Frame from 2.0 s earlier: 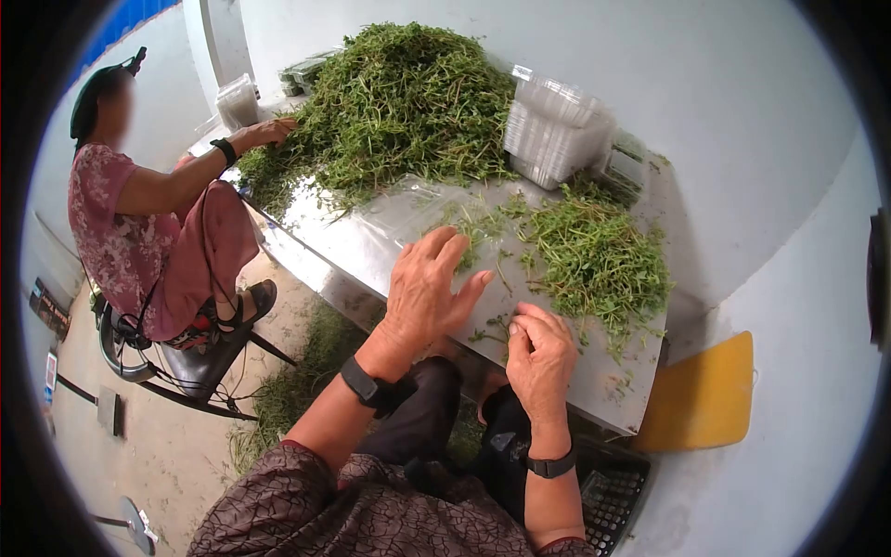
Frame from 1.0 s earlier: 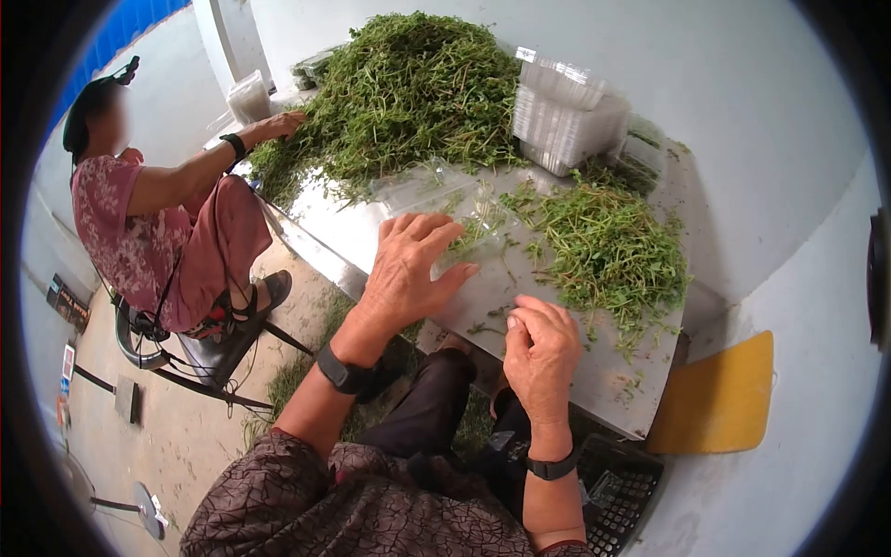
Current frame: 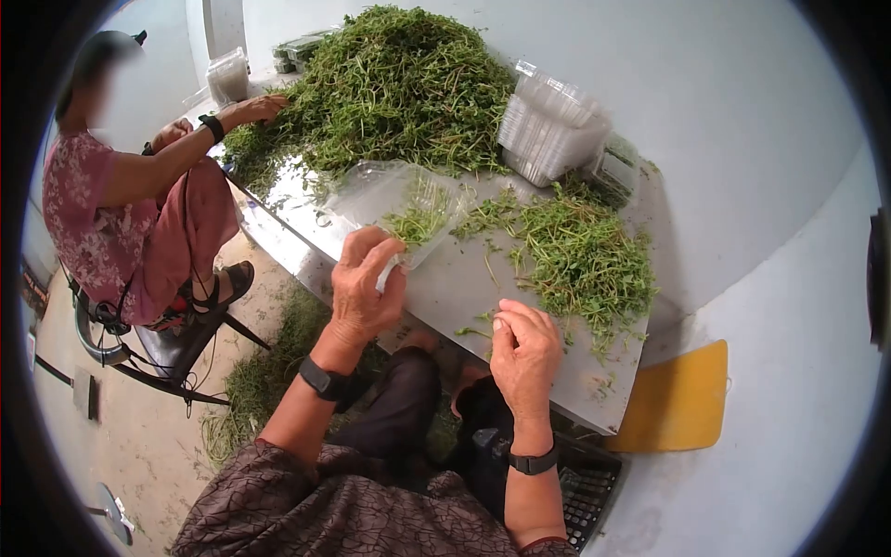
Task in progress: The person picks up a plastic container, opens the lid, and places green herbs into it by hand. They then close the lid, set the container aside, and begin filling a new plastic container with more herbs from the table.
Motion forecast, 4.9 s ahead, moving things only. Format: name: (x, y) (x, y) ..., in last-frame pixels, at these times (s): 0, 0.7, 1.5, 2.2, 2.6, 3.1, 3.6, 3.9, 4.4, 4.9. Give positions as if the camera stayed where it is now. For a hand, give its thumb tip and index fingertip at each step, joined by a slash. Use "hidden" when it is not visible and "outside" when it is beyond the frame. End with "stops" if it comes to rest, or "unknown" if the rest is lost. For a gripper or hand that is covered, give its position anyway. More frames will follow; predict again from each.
clear plastic clamshell container: (400, 212) (333, 227) (394, 238) (432, 236) (431, 235) (452, 231) (467, 236) (467, 236) (467, 236) (442, 230)
green herb sprig: hidden hidden (567, 228) (506, 248) hidden hidden hidden hidden hidden hidden
left hand: (391, 270)/(399, 244) (334, 290)/(335, 265) (388, 298)/(397, 271) (424, 308)/(433, 268) (427, 308)/(427, 271) (457, 298)/(478, 264) (443, 286)/(469, 235) (434, 296)/(438, 243) (397, 248)/(420, 233) (396, 254)/(404, 254)
right hand: (502, 324)/(501, 317) (471, 205)/(497, 188) (566, 229)/(571, 229) (519, 230)/(512, 232) (523, 287)/(525, 273) (510, 327)/(512, 314) (505, 331)/(509, 319) (505, 331)/(508, 319) stops

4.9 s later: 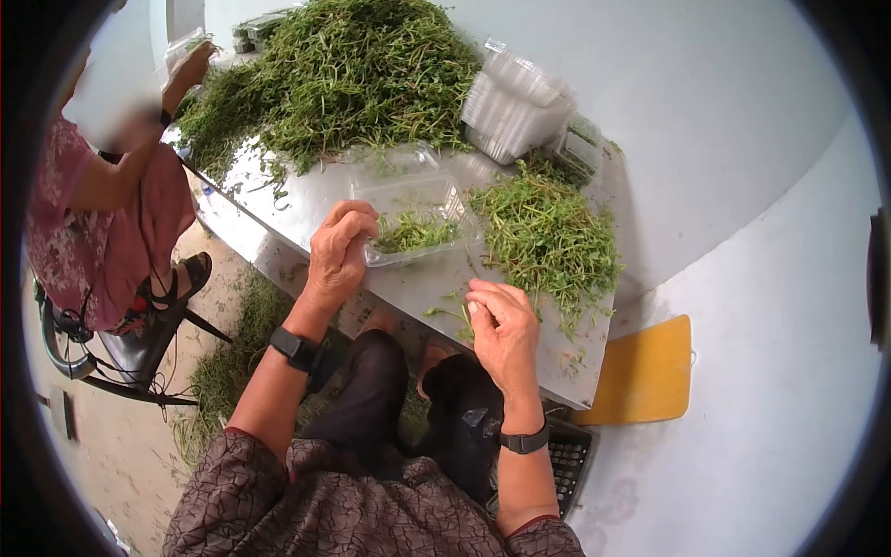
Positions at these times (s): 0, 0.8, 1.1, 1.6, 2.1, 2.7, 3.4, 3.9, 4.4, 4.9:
clear plastic clamshell container: (408, 207) (391, 207) (393, 208) (420, 222) (414, 215) (417, 216) (413, 211) (412, 211) (423, 196) (423, 216)
green herb sprig: hidden (471, 200) (498, 216) (577, 214) hidden hidden hidden hidden hidden hidden
left hand: (360, 234)/(369, 234) (352, 237)/(358, 235) (352, 237)/(358, 237) (370, 247)/(379, 244) (367, 243)/(374, 241) (369, 246)/(375, 244) (364, 247)/(377, 238) (354, 237)/(376, 215) (452, 248)/(453, 221) (443, 220)/(441, 209)
right hand: (478, 303)/(474, 294) (476, 212)/(467, 198) (506, 220)/(499, 215) (579, 214)/(580, 206) (498, 225)/(512, 212) (539, 207)/(537, 201) (495, 213)/(498, 200) (460, 288)/(461, 256) (460, 304)/(467, 264) (459, 305)/(469, 262)

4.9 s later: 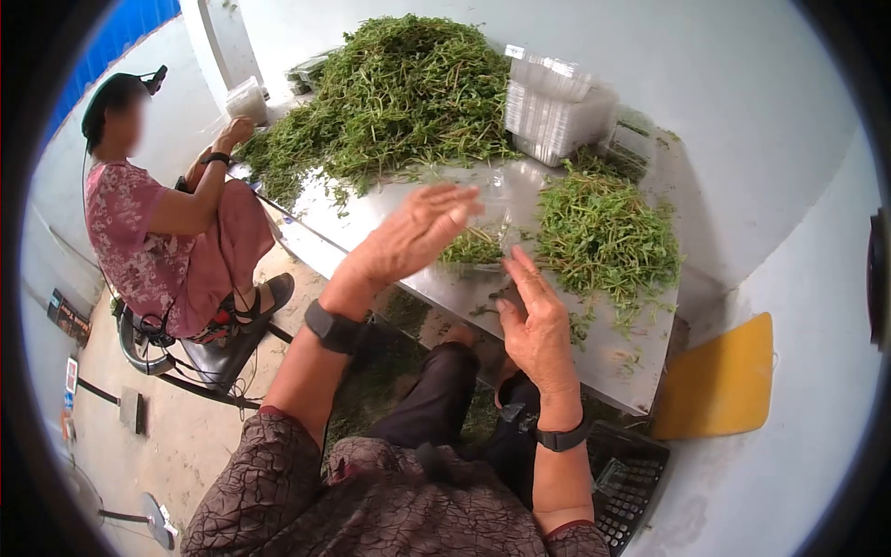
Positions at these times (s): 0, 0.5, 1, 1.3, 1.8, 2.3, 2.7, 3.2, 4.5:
left hand: (470, 220)/(479, 212) (454, 239)/(450, 239) (457, 246)/(460, 236) (408, 226)/(418, 211) (421, 217)/(429, 231) (423, 226)/(426, 238) stops
right hand: (503, 304)/(507, 260) (502, 305)/(507, 258) (507, 304)/(507, 259) (503, 305)/(505, 260) (507, 299)/(509, 257) (644, 239)/(646, 218) (631, 207)/(635, 194) (630, 214)/(631, 191) (517, 187)/(518, 182)

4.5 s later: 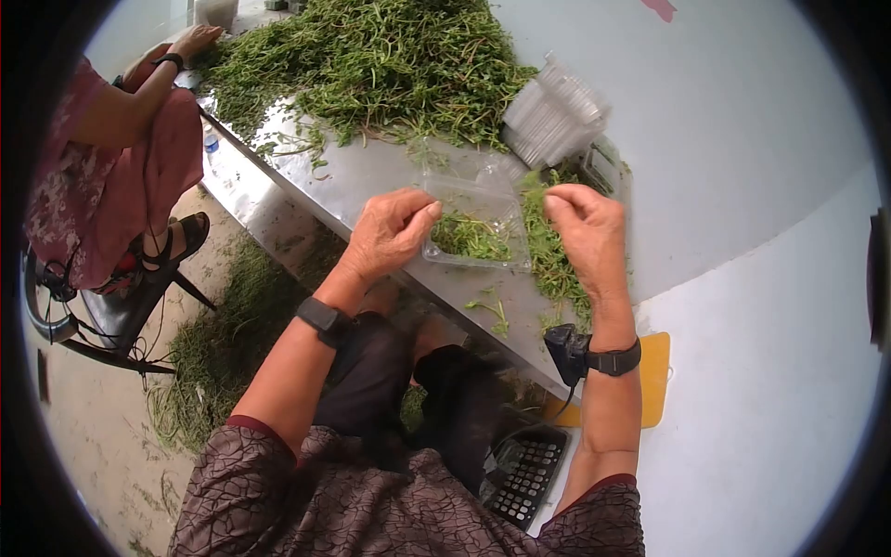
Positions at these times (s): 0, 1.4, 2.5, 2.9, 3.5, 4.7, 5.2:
green herb sprig: hidden hidden (621, 238) (562, 195) hidden hidden hidden
green herb sprig: hidden hidden hidden hidden hidden (622, 242) (576, 215)
right hand: (551, 201)/(549, 194) (578, 280)/(577, 264) (623, 244)/(622, 237) (562, 204)/(559, 195) (552, 272)/(553, 261) (626, 243)/(625, 239) (583, 218)/(583, 212)

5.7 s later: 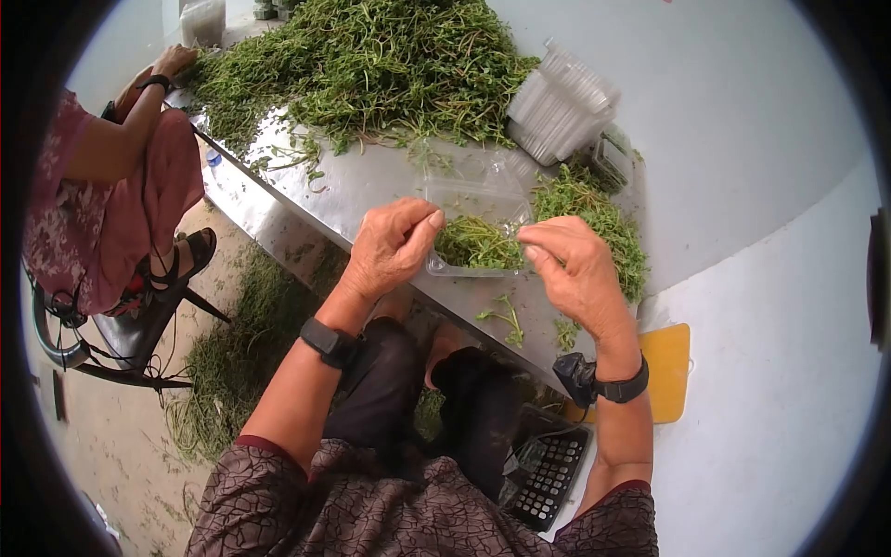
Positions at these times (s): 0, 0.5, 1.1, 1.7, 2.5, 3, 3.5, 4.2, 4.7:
green herb sprig: (515, 240) (487, 246) hidden hidden hidden hidden hidden hidden hidden
left hand: (433, 217)/(435, 223) (431, 221)/(433, 227) (433, 221)/(435, 226) (434, 216)/(443, 210) (422, 328)/(417, 334) (441, 387)/(434, 382) (457, 383)/(450, 378) (473, 382)/(471, 376) (468, 390)/(460, 385)
right hand: (531, 252)/(525, 239) (496, 255)/(501, 246) (485, 247)/(490, 236) (553, 272)/(549, 248) (581, 328)/(572, 316) (564, 332)/(566, 323) (558, 334)/(564, 323) (554, 334)/(556, 324) (551, 332)/(552, 323)

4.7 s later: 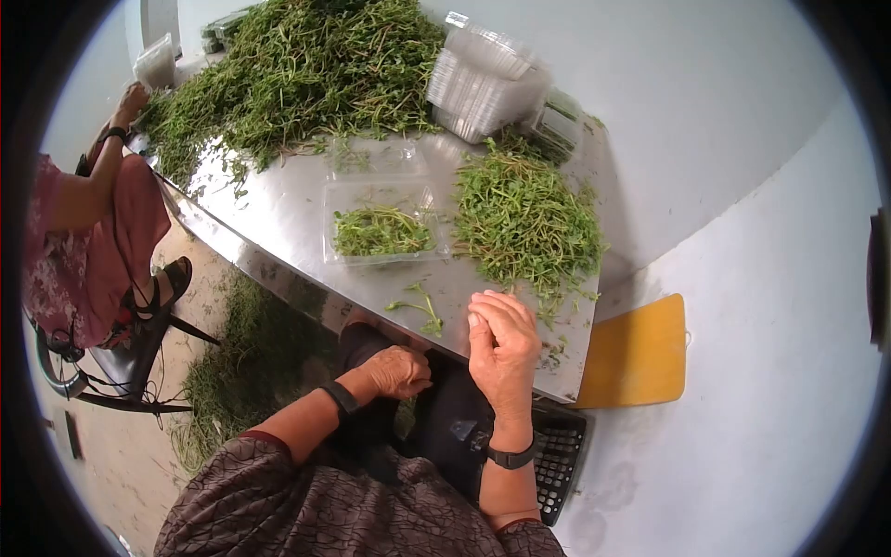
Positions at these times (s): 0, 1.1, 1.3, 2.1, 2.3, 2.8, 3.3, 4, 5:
left hand: (425, 388)/(417, 382) (413, 376)/(402, 374) stops
right hand: (477, 318)/(475, 308) (522, 199)/(528, 182) (523, 208)/(526, 196) (553, 208)/(551, 203) (547, 201)/(546, 194) (434, 211)/(432, 194) (374, 243)/(382, 237) (595, 227)/(602, 217) (605, 196)/(611, 192)

